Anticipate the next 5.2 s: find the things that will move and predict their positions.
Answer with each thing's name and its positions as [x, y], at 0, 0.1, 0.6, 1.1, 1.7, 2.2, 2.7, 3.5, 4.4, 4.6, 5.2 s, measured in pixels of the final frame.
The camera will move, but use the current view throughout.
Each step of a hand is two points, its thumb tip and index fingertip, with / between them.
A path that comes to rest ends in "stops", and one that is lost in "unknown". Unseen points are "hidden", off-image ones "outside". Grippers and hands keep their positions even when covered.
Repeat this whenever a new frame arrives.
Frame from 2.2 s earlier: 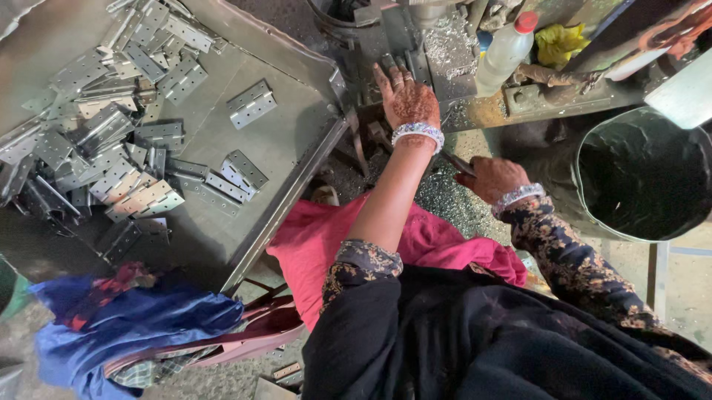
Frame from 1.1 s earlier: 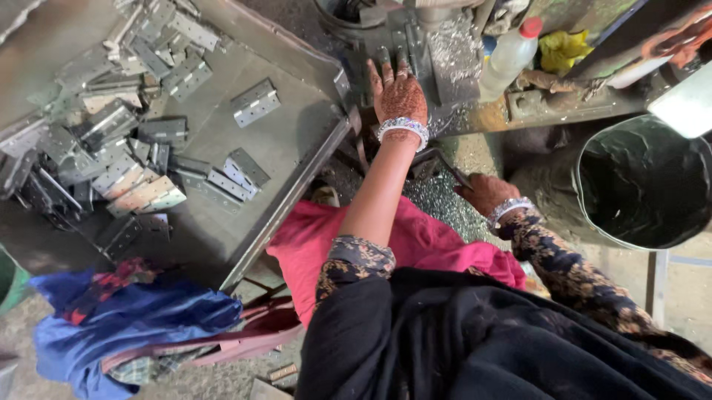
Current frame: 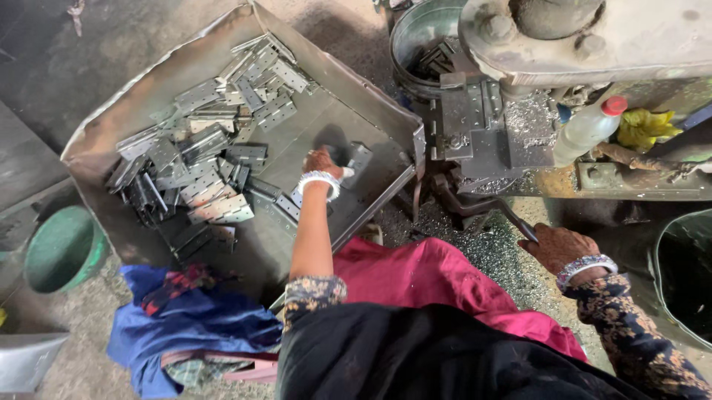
bent metal lever handle: [510, 214] [511, 217] [512, 217] [509, 218] [506, 227] [506, 231] [504, 226] [505, 210] [503, 231] [509, 218] [506, 229]
steel hinge: [356, 162] [367, 176] [364, 171] [431, 153] [475, 135] [477, 124] [476, 107] [500, 141] [476, 135] [476, 127] [477, 111]
left hand: [357, 173]/[327, 148] [366, 180]/[336, 152] [366, 180]/[344, 167] [419, 174]/[424, 158] [488, 161]/[476, 155] [485, 154]/[480, 140] [476, 145]/[473, 137] [487, 157]/[494, 145] [492, 159]/[476, 144] [490, 152]/[478, 137] [484, 147]/[478, 136]
right hand: [520, 244]/[540, 242] [518, 243]/[538, 240] [522, 244]/[536, 234] [518, 244]/[526, 239] [511, 254]/[530, 254] [511, 252]/[528, 254] [508, 259]/[521, 250] [512, 232]/[530, 228] [506, 252]/[526, 254] [513, 250]/[532, 248] [512, 251]/[528, 253]

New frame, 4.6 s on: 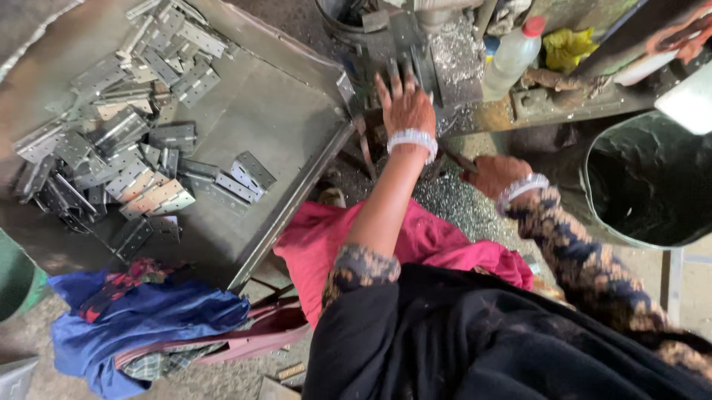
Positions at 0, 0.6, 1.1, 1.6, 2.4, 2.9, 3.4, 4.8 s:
steel hinge: [405, 69] [403, 50] [406, 47] [406, 42] [406, 42] [406, 42] hidden hidden
steel hinge: [254, 172] [254, 172] [254, 172] [247, 171] [429, 94] [407, 80] [404, 65] [411, 111]
left hand: [426, 94]/[413, 80] [419, 89]/[413, 79] [424, 80]/[420, 71] [262, 161]/[239, 170] [436, 118]/[425, 106] [430, 104]/[420, 100] [422, 100]/[418, 93] [417, 127]/[418, 113]
right hand: [463, 189]/[481, 184] [462, 190]/[477, 189] [465, 192]/[475, 190] [466, 173]/[491, 169] [461, 184]/[477, 170] [466, 181]/[473, 174] [466, 193]/[483, 186] [457, 171]/[478, 166]

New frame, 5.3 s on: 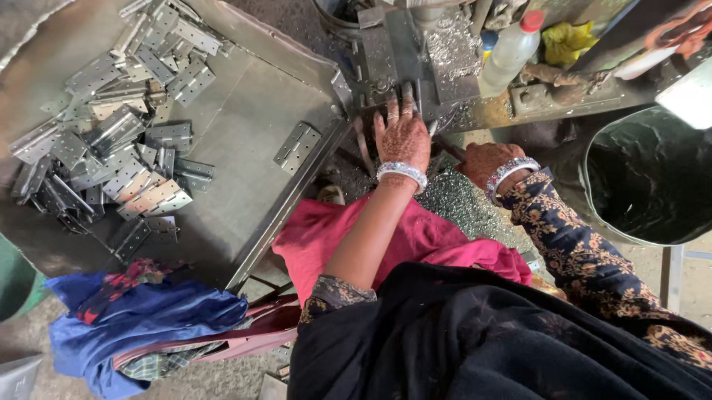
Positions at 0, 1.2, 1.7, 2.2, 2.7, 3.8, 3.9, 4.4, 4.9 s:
bent metal lever handle: [449, 149] [453, 167] [455, 166] [450, 145] [452, 153] [447, 153] [448, 154] [450, 150] [452, 161]
steel hinge: [405, 98] [395, 53] [397, 50] [405, 39] [405, 39] [405, 39] [405, 39] [405, 39] hidden
steel hinge: [297, 148] [297, 148] [297, 148] [306, 138] [296, 133] [332, 127] [380, 96] [400, 76] [397, 66]
left hand: [430, 118]/[415, 106] [415, 82]/[413, 73] [416, 79]/[406, 68] [307, 148]/[273, 128] [305, 139]/[264, 126] [326, 132]/[322, 121] [360, 121]/[362, 96] [423, 102]/[408, 94] [423, 96]/[413, 92]
right hand: [456, 167]/[475, 160] [460, 187]/[477, 182] [463, 191]/[479, 183] [463, 170]/[485, 171] [462, 179]/[479, 166] [453, 178]/[472, 167] [454, 178]/[473, 168] [449, 169]/[473, 162] [464, 184]/[472, 176]

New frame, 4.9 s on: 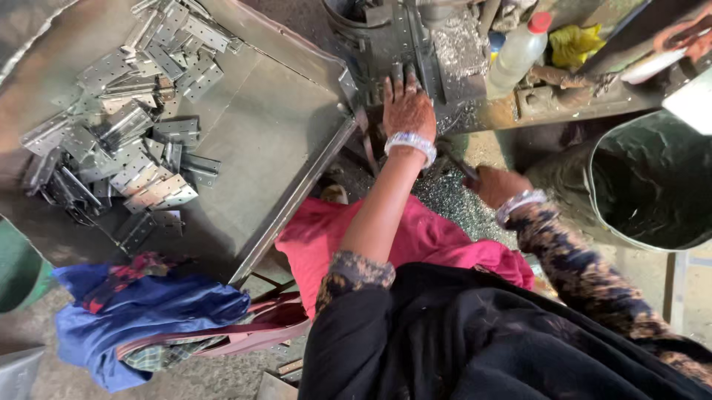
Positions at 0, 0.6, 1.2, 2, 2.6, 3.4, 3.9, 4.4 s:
bent metal lever handle: [457, 163] [457, 171] [458, 161] [457, 153] [460, 159] [462, 162] [464, 145] [472, 148]
steel hinge: [405, 67] [407, 51] [402, 43] [416, 96] [411, 67] [409, 43] [409, 30] hidden
left hand: [430, 98]/[420, 94] [423, 79]/[414, 65] [426, 78]/[416, 67] [437, 116]/[422, 102] [433, 94]/[420, 82] [421, 83]/[417, 72] [416, 65]/[408, 41] [240, 152]/[230, 164]
right hand: [468, 186]/[477, 179] [461, 186]/[479, 188] [459, 183]/[478, 183] [460, 171]/[479, 166] [469, 182]/[489, 186] [470, 186]/[488, 189] [478, 173]/[488, 170] [500, 183]/[507, 175]

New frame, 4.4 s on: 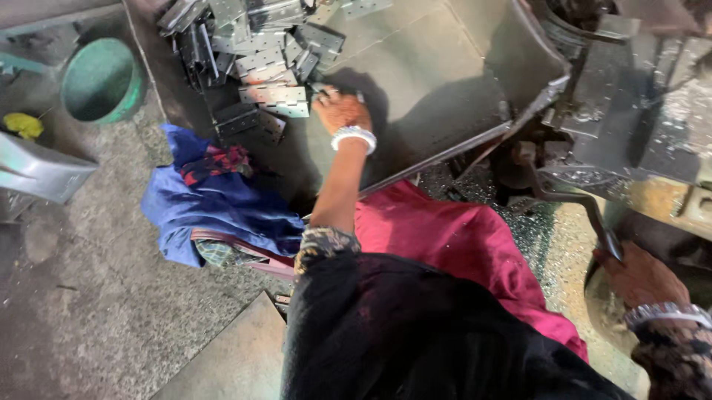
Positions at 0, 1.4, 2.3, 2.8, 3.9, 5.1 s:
bent metal lever handle: [590, 211] [600, 208] [595, 217] [586, 212] [583, 222] [569, 231]
steel hinge: hidden hidden hidden [380, 108] [602, 144] [599, 112]
left hand: [360, 91]/[342, 96] [362, 114]/[343, 119] [335, 24]/[340, 7] [363, 118]/[364, 117] [598, 175]/[573, 165] [590, 154]/[580, 137]
right hand: [598, 263]/[609, 258] [605, 256]/[626, 254] [605, 263]/[626, 256] [591, 253]/[613, 255] [576, 246]/[599, 248] [567, 252]/[582, 260]

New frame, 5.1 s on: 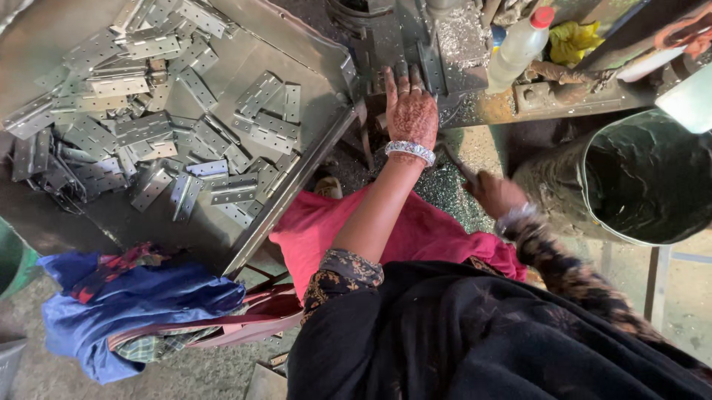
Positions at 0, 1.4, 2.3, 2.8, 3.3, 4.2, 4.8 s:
bent metal lever handle: [458, 164] [457, 150] [461, 143] [456, 139] [458, 152] [458, 165] [456, 138]
steel hinge: [414, 67] [404, 33] [445, 45] [411, 65] [409, 51] [414, 23] [419, 26]
left hand: [427, 100]/[415, 91] [415, 63]/[414, 51] [448, 74]/[449, 57] [434, 93]/[419, 88] [426, 85]/[421, 77] [424, 61]/[420, 47] [265, 92]/[252, 70]
right hand: [465, 181]/[481, 180] [465, 171]/[485, 170] [460, 158]/[480, 152] [464, 159]/[484, 160] [468, 174]/[486, 180] [467, 180]/[483, 182] [471, 161]/[494, 159]

